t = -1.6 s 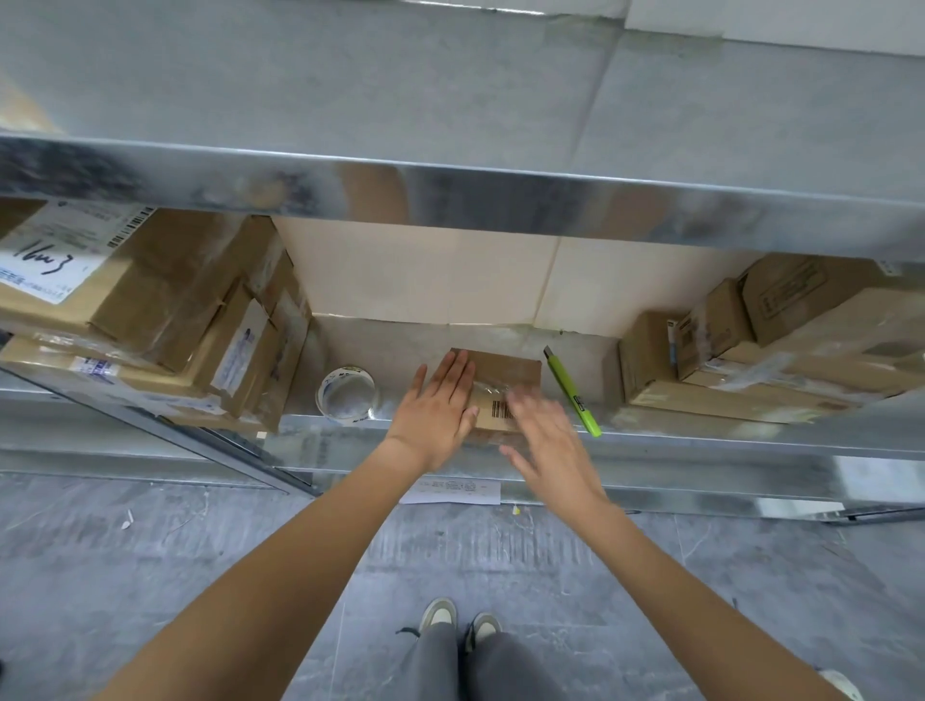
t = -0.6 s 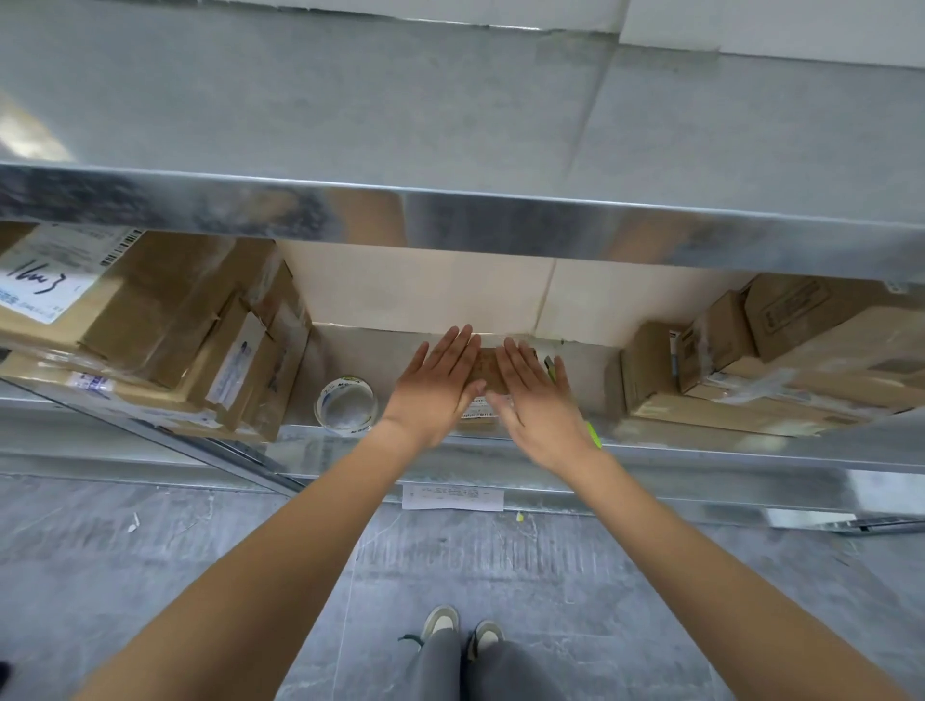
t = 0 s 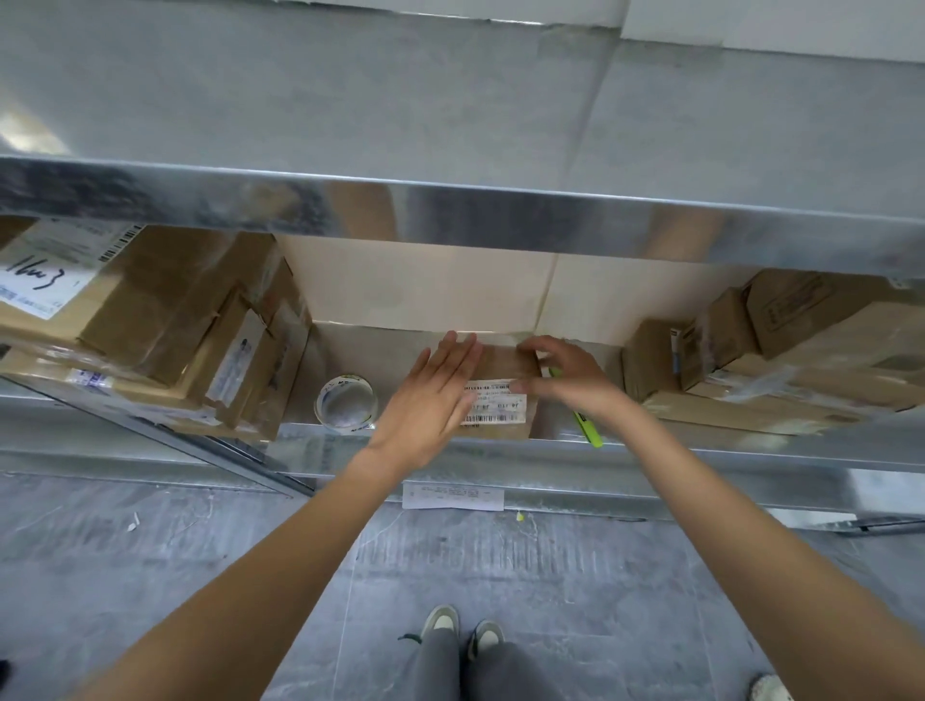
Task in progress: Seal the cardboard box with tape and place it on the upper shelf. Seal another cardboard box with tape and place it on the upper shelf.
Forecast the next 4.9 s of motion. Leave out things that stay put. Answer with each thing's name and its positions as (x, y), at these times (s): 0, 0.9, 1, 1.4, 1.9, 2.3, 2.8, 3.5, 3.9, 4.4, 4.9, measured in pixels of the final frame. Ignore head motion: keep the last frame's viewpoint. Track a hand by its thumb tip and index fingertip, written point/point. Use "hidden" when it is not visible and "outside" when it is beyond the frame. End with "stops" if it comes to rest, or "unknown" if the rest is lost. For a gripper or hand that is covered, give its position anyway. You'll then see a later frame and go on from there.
small cardboard box with red print: (491, 392) (488, 394) (488, 392) (495, 393) (498, 413) (285, 208) outside outside stops
cardboard box with handwritten label: (108, 293) (108, 293) (108, 293) (108, 293) (108, 293) (108, 293) (108, 293) (108, 293) (107, 295) (413, 343) (471, 395)
left hand: (474, 391)/(473, 343) (470, 412)/(461, 365) (466, 402)/(446, 357) (435, 396)/(441, 385) (350, 451)/(398, 435) unknown
right hand: (508, 384)/(515, 347) (498, 433)/(508, 391) (515, 410)/(537, 376) (532, 413)/(541, 397) (595, 499)/(600, 417) unknown

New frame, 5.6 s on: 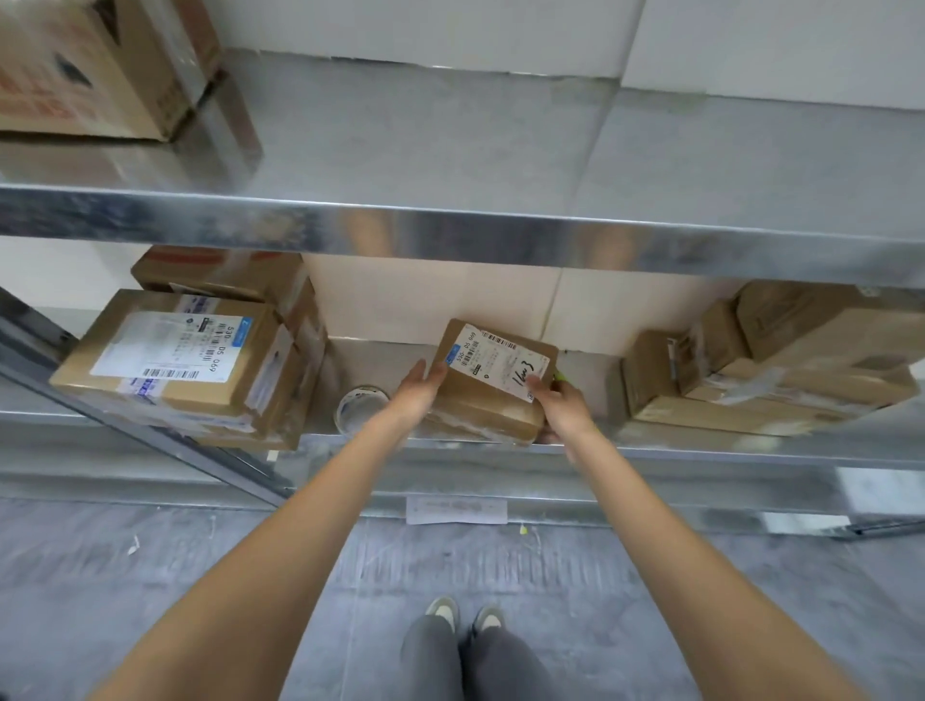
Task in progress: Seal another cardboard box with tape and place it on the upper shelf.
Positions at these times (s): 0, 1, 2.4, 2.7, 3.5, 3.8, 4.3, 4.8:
roll of clear tape: (360, 411) (360, 411) (449, 429) (493, 438) (512, 429) (513, 444) (530, 484) (517, 466)
left hand: (444, 357)/(422, 354) (444, 348)/(461, 364) (451, 410)/(457, 420) (485, 409)/(505, 424) (531, 449)/(531, 480) (525, 434)/(533, 488) (536, 459)/(552, 522) (528, 456)/(539, 482)
right hand: (526, 376)/(525, 380) (560, 360)/(562, 375) (481, 437)/(484, 380) (503, 418)/(501, 402) (531, 381)/(530, 381) (538, 366)/(539, 364) (571, 325)/(566, 320) (532, 331)/(527, 326)

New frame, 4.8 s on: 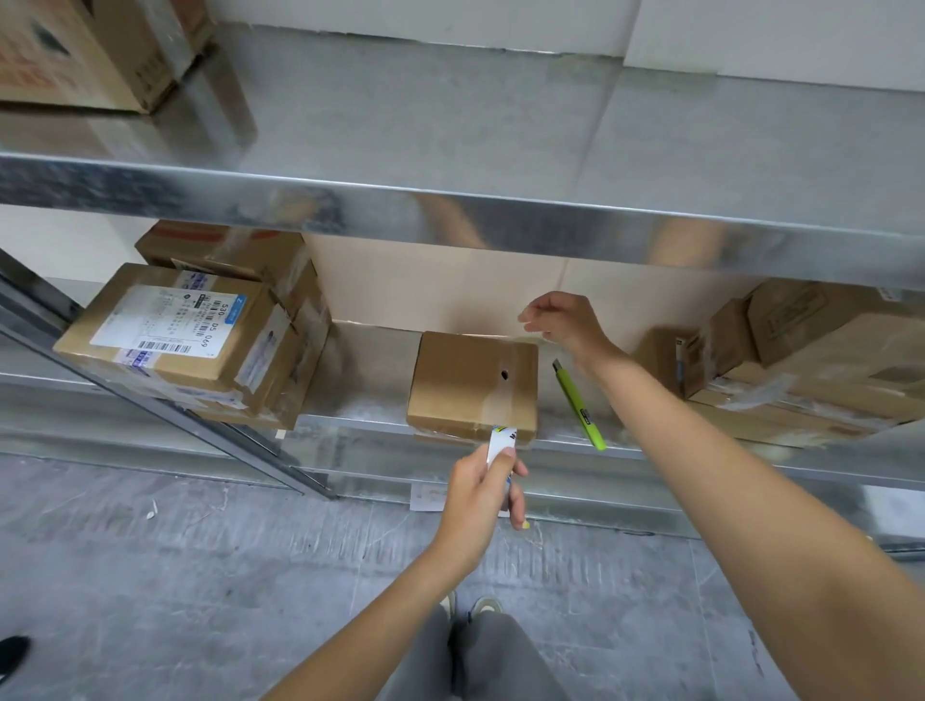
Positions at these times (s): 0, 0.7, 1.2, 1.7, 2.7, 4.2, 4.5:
cardboard box with handwritten label: (474, 386) (474, 386) (463, 383) (461, 384) (464, 382) (486, 369) (472, 368)
roll of clear tape: (502, 460) (499, 453) (463, 448) (462, 449) (461, 452) (467, 405) (461, 413)
left hand: (512, 449)/(522, 476) (504, 453)/(517, 461) (483, 435)/(459, 381) (480, 438)/(460, 382) (455, 407)/(464, 380) (486, 392)/(464, 367) (473, 399)/(475, 368)
right hand: (531, 323)/(525, 317) (514, 334)/(511, 331) (510, 354)/(513, 359) (531, 336)/(520, 339) (479, 452)/(486, 368) (488, 405)/(540, 344) (482, 412)/(520, 339)

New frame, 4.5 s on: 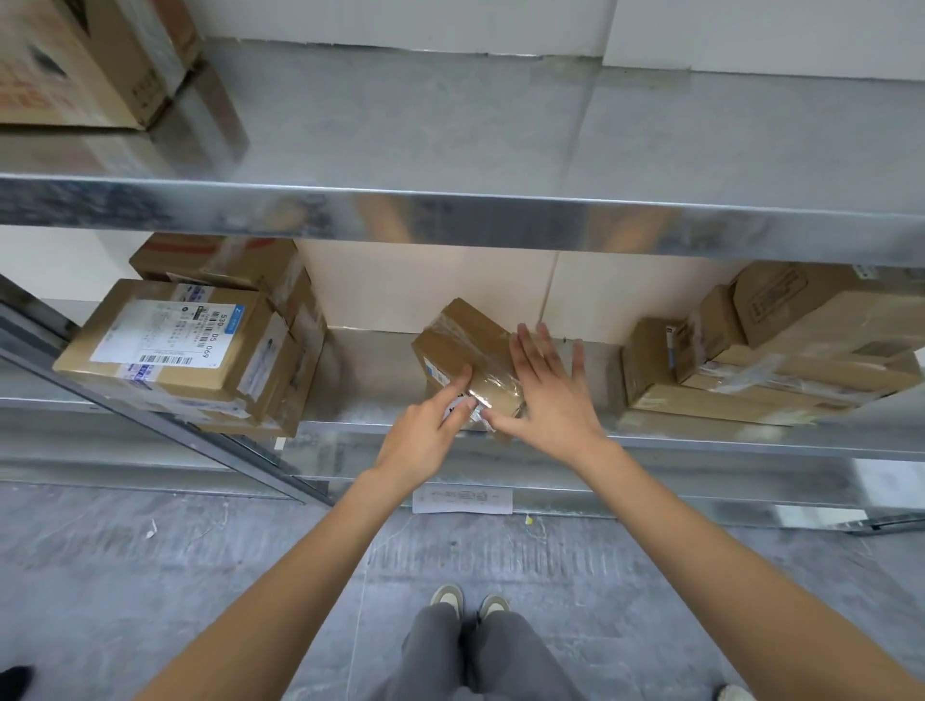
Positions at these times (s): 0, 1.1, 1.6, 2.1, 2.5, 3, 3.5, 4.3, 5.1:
cardboard box with handwritten label: (471, 364) (459, 373) (464, 372) (461, 379) (452, 365) (447, 367) (449, 368) (448, 366) (455, 371)
roll of clear tape: (462, 409) (498, 332) (498, 355) (462, 378) (470, 377) (462, 390) (437, 426) stops
left hand: (474, 395)/(474, 364) (495, 321)/(501, 344) (500, 323)/(505, 351) (468, 328)/(473, 359) (482, 357)/(485, 392) (470, 388)/(471, 433) (442, 411)/(445, 426) (437, 419)/(441, 378) (436, 420)/(442, 379)
right hand: (483, 407)/(516, 334) (497, 360)/(527, 351) (467, 390)/(518, 340) (461, 424)/(515, 337) (459, 429)/(515, 340) (458, 414)/(516, 339) (454, 420)/(517, 337) (459, 422)/(484, 335) (461, 433)/(456, 370)

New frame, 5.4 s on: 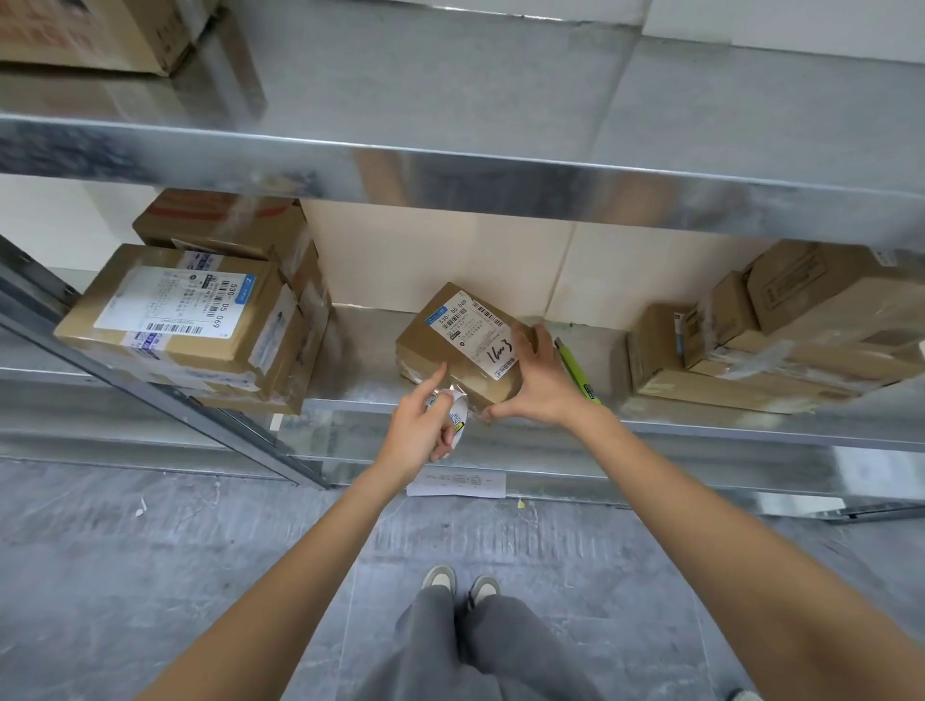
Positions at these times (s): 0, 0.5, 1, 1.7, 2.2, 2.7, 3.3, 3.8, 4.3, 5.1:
roll of clear tape: (449, 415) (501, 321) (462, 346) (445, 371) (446, 378) (447, 379) (527, 338) (469, 351) stops
left hand: (448, 391)/(448, 358) (489, 294)/(505, 331) (468, 306)/(460, 350) (455, 356)/(461, 340) (450, 356)/(465, 334) (455, 353)/(435, 342) (549, 321)/(537, 348) (499, 331)/(483, 348) (509, 344)/(485, 355) (505, 342)/(485, 352)
right hand: (479, 415)/(512, 323) (497, 361)/(532, 336) (464, 383)/(522, 326) (467, 385)/(525, 328) (470, 376)/(487, 340) (475, 382)/(522, 316) (487, 380)/(513, 362) (486, 374)/(515, 356) (487, 375)/(514, 358) (557, 395)/(580, 359)

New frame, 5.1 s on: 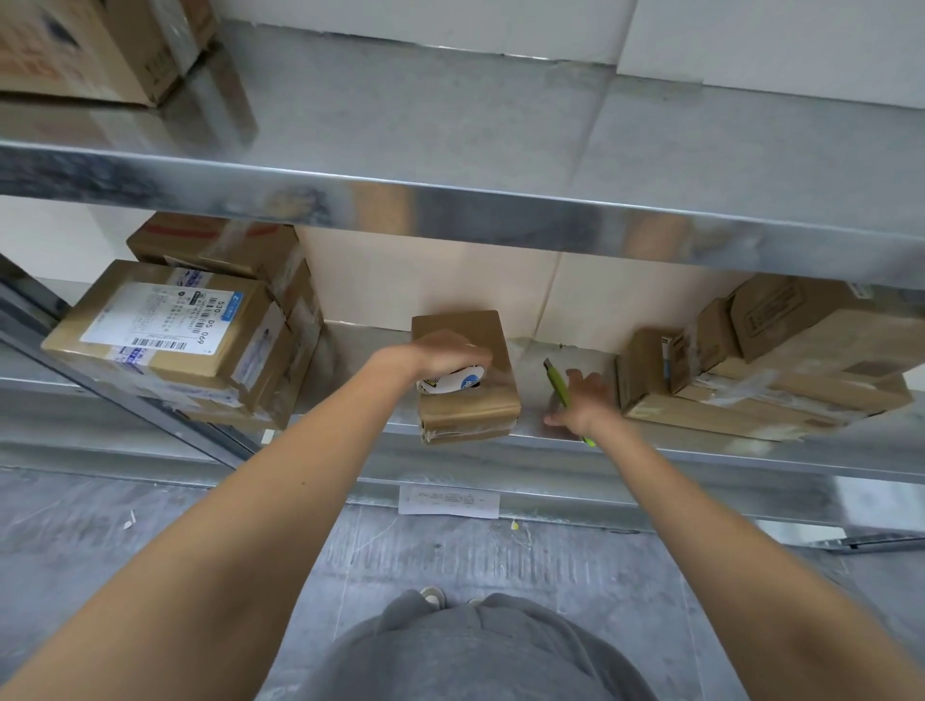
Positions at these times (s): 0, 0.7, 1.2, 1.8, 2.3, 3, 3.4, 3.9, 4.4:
roll of clear tape: (451, 376) (449, 377) (449, 377) (449, 377) (448, 378) (446, 377) (453, 373) (470, 352) (477, 359)
green utility knife: (567, 397) (545, 379) (522, 390) (561, 399) stops
left hand: (490, 364)/(470, 373) (492, 368)/(475, 378) (493, 367)/(476, 385) (489, 366)/(475, 381) (487, 362)/(472, 376) (486, 358)/(476, 372) (472, 345)/(481, 356) (482, 348)/(475, 308) (489, 338)/(480, 332)
right hand: (545, 417)/(569, 381) (555, 375)/(542, 386) (525, 384)/(521, 401) (573, 417)/(572, 387) (476, 402)/(522, 363) (468, 406)/(479, 371) (490, 344)/(478, 350) (493, 327)/(488, 322) (494, 324)/(489, 329)

